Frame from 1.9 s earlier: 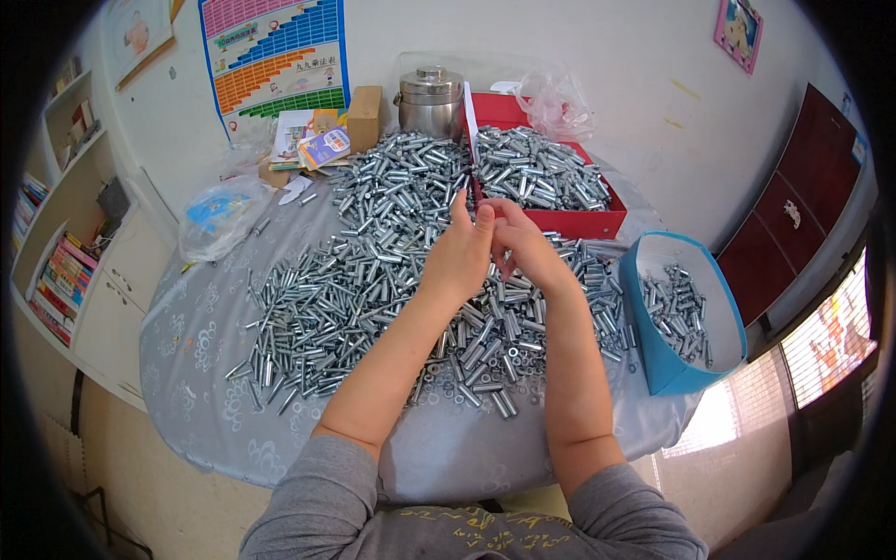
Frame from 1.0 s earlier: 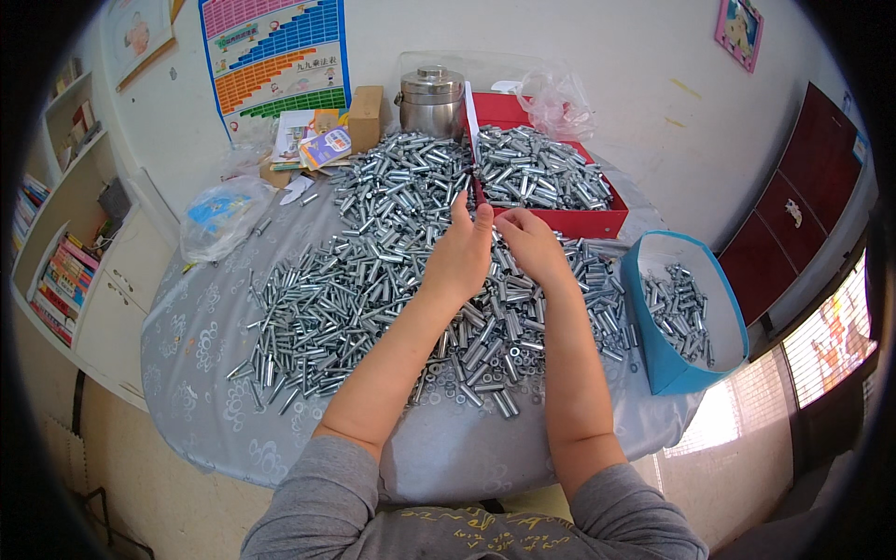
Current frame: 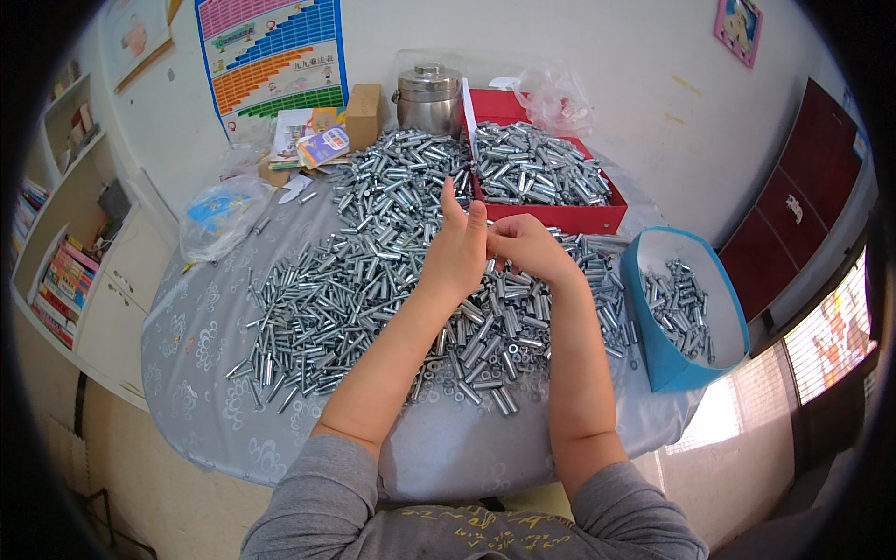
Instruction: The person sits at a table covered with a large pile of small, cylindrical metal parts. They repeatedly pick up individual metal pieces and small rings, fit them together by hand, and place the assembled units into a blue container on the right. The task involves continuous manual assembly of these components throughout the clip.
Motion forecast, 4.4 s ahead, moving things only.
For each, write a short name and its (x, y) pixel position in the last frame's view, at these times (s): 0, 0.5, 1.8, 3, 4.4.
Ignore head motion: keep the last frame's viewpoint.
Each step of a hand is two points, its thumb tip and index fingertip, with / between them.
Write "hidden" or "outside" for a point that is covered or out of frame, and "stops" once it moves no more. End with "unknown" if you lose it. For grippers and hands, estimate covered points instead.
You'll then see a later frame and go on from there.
left hand: (478, 200)/(447, 190) (477, 203)/(442, 185) (472, 193)/(448, 192) (433, 181)/(478, 201) (449, 191)/(486, 220)
right hand: (477, 234)/(483, 254) (481, 221)/(478, 239) (483, 231)/(486, 241) (705, 227)/(707, 229) (634, 294)/(641, 273)

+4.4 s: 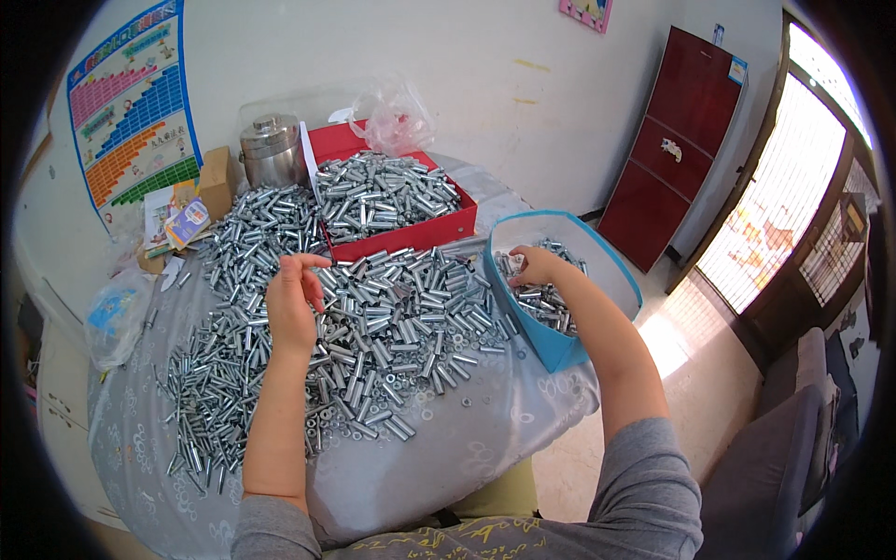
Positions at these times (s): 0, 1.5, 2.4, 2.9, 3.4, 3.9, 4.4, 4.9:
silver expansion bolt: (514, 263) (305, 233) (287, 240) (287, 245) (293, 243) hidden hidden hidden
left hand: (280, 254)/(326, 267) (273, 251)/(296, 228) (285, 253)/(293, 222) (286, 250)/(290, 224) (287, 249)/(293, 236) (276, 252)/(294, 244) unknown
right hand: (510, 284)/(513, 261) (301, 240)/(299, 228) (289, 237)/(300, 266) (295, 244)/(304, 266) (303, 250)/(311, 264) (305, 256)/(302, 266) (317, 268)/(307, 271) (319, 258)/(310, 262)

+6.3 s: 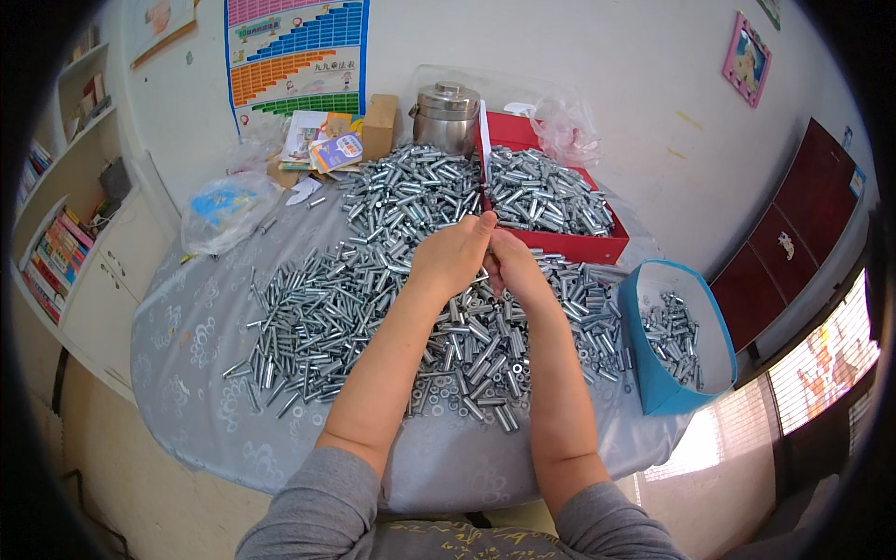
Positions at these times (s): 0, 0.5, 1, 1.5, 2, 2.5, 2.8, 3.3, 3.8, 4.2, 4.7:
left hand: (487, 213)/(476, 239) (496, 221)/(479, 240) (502, 225)/(482, 232) (507, 229)/(489, 238) (503, 225)/(484, 234) (494, 218)/(476, 240) (501, 222)/(483, 242) (499, 220)/(476, 222) (488, 228)/(470, 238) (505, 222)/(498, 237) (522, 235)/(514, 243)
right hand: (488, 242)/(473, 242) (485, 249)/(472, 258) (496, 242)/(486, 251) (501, 245)/(487, 250) (508, 238)/(509, 241) (516, 244)/(515, 249) (487, 248)/(479, 259) (507, 245)/(506, 255) (601, 249)/(609, 249) (667, 320)/(670, 314) (626, 288)/(639, 289)

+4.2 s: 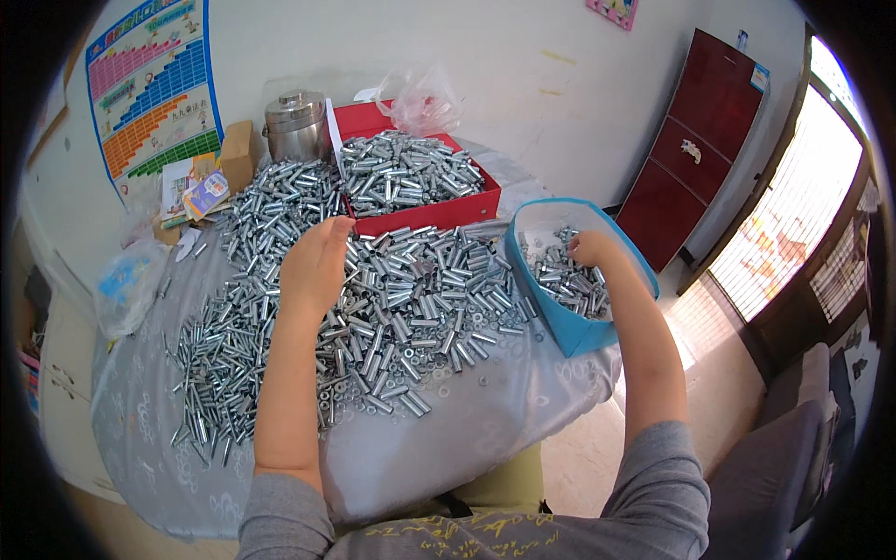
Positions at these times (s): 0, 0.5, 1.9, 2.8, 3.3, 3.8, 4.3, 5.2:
left hand: (339, 219)/(347, 233) (356, 226)/(363, 234) (314, 209)/(300, 190) (315, 208)/(304, 192) (323, 212)/(313, 193) (324, 210)/(314, 198) (320, 212)/(313, 199) (320, 213)/(315, 206)
right hand: (570, 256)/(572, 249) (517, 238)/(532, 234) (320, 217)/(316, 227) (332, 211)/(317, 218) (339, 214)/(321, 235) (345, 223)/(330, 227) (341, 230)/(324, 238) (327, 243)/(329, 260)

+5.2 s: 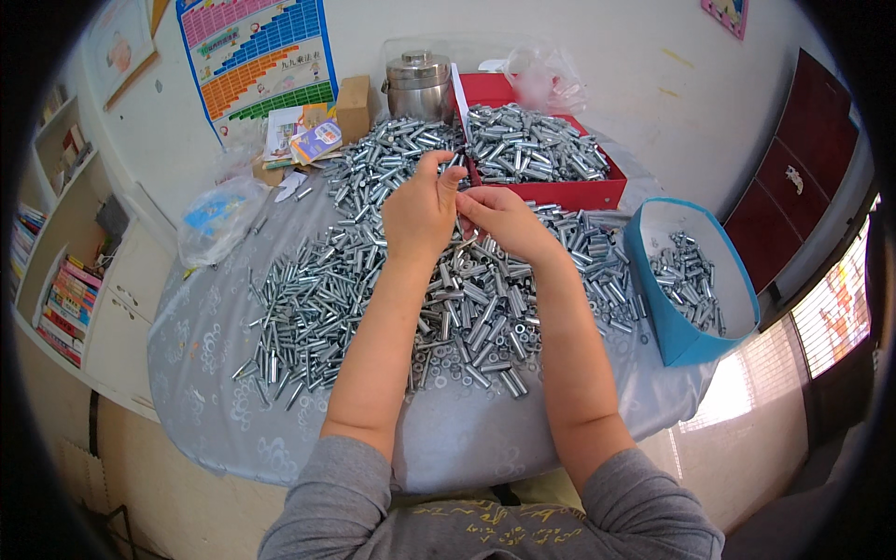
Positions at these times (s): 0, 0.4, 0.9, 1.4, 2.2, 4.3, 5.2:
silver expansion bolt: (459, 204) (406, 168) (478, 202) (476, 205) hidden hidden hidden
left hand: (458, 164)/(448, 159) (425, 159)/(408, 161) (485, 173)/(460, 167) (485, 174)/(460, 174) (451, 169)/(438, 179) (489, 181)/(466, 147) (475, 179)/(458, 139)
right hand: (456, 198)/(453, 217) (500, 219)/(502, 231) (471, 217)/(469, 230) (471, 216)/(469, 232) (577, 181)/(582, 176) (479, 166)/(474, 181) (486, 163)/(491, 204)

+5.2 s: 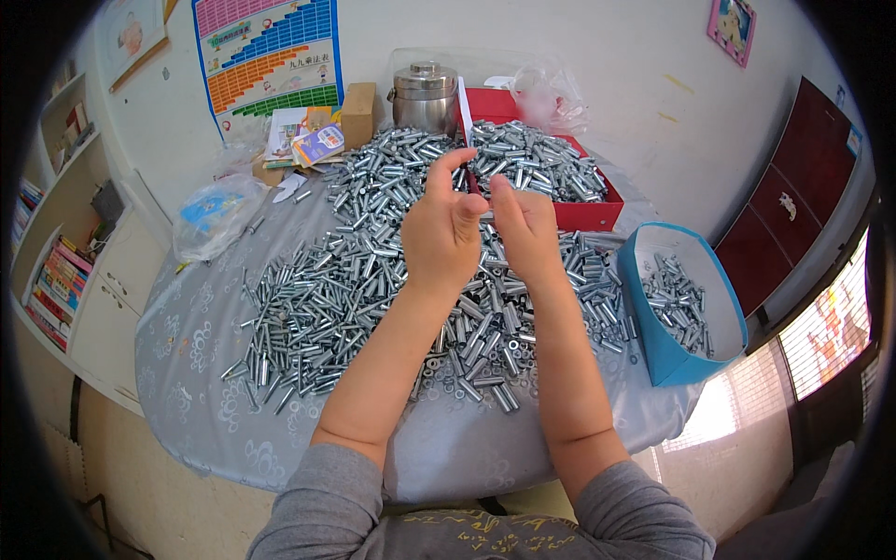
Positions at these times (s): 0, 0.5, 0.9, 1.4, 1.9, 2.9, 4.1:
silver expansion bolt: (486, 216) (477, 207) (464, 207) (488, 211) (484, 208) (483, 215) (487, 216)
left hand: (484, 198)/(466, 156) (471, 177)/(462, 166) (434, 161)/(462, 174) (492, 194)/(459, 156) (482, 186)/(468, 157) (469, 181)/(469, 187) (480, 187)/(468, 190)
right hand: (492, 182)/(493, 222) (480, 191)/(490, 225) (478, 203)/(484, 215) (493, 191)/(490, 220) (496, 189)/(490, 211) (499, 197)/(487, 203) (490, 205)/(479, 211)

